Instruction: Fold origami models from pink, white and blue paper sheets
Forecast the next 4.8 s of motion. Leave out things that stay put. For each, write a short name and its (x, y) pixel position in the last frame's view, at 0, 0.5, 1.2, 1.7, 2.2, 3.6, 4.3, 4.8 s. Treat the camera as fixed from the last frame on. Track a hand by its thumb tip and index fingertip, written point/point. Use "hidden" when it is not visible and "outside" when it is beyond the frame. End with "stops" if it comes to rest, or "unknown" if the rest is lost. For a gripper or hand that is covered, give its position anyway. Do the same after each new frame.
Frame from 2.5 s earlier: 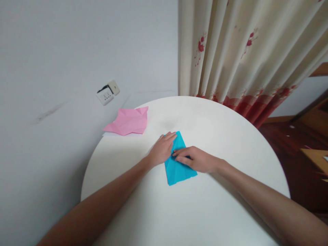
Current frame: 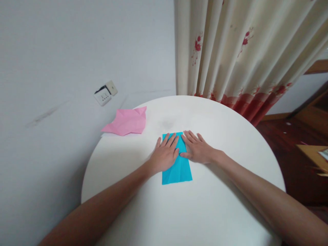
right hand: (180, 154)/(181, 135) (186, 170)/(182, 142) (182, 145)/(182, 133) unknown

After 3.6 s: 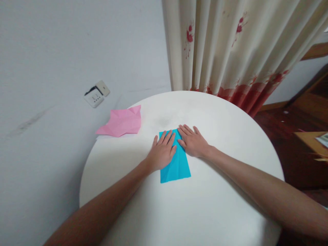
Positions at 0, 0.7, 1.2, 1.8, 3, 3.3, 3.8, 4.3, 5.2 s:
right hand: (178, 140)/(178, 129) (180, 149)/(178, 135) (180, 145)/(179, 134) (180, 146)/(178, 133) unknown

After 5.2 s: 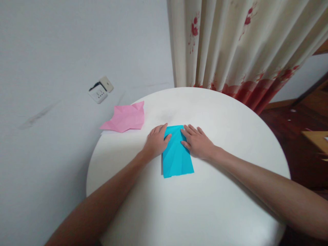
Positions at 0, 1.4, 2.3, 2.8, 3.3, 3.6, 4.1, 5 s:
blue paper sheet: (176, 150) (174, 153) (188, 155) (186, 154) (185, 154) (183, 152) (180, 155) (181, 154)
left hand: (170, 134)/(168, 124) (174, 134)/(174, 122) (188, 151)/(188, 137) (185, 152)/(188, 138) (185, 150)/(183, 136) (179, 145)/(178, 132) (179, 143)/(180, 131) (179, 142)/(179, 130)

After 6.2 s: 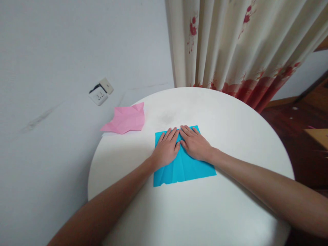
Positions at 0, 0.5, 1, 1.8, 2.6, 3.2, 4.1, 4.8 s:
right hand: (181, 141)/(179, 130) (181, 141)/(179, 130) (182, 140)/(183, 127) (185, 136)/(181, 126) (183, 140)/(180, 130) (183, 137)/(183, 125) (184, 138)/(180, 129) (184, 135)/(184, 125)

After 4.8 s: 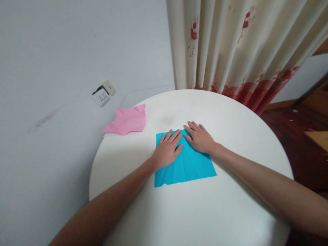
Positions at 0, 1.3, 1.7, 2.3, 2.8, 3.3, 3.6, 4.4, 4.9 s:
right hand: (185, 136)/(185, 126) (199, 134)/(199, 133) (195, 128)/(193, 130) (185, 149)/(183, 149) (188, 143)/(185, 138) (195, 146)/(191, 127) (195, 142)/(190, 125) (189, 147)/(188, 128) (199, 146)/(195, 126)

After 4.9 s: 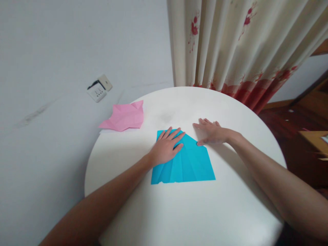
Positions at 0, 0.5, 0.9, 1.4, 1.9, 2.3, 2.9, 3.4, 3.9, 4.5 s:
right hand: (197, 144)/(193, 124) (187, 136)/(188, 125) (187, 136)/(188, 125) (187, 135)/(188, 125) (187, 136)/(188, 126) (188, 137)/(180, 131) (187, 140)/(182, 129) (203, 148)/(194, 126) (189, 137)/(190, 123) (186, 135)/(182, 128)

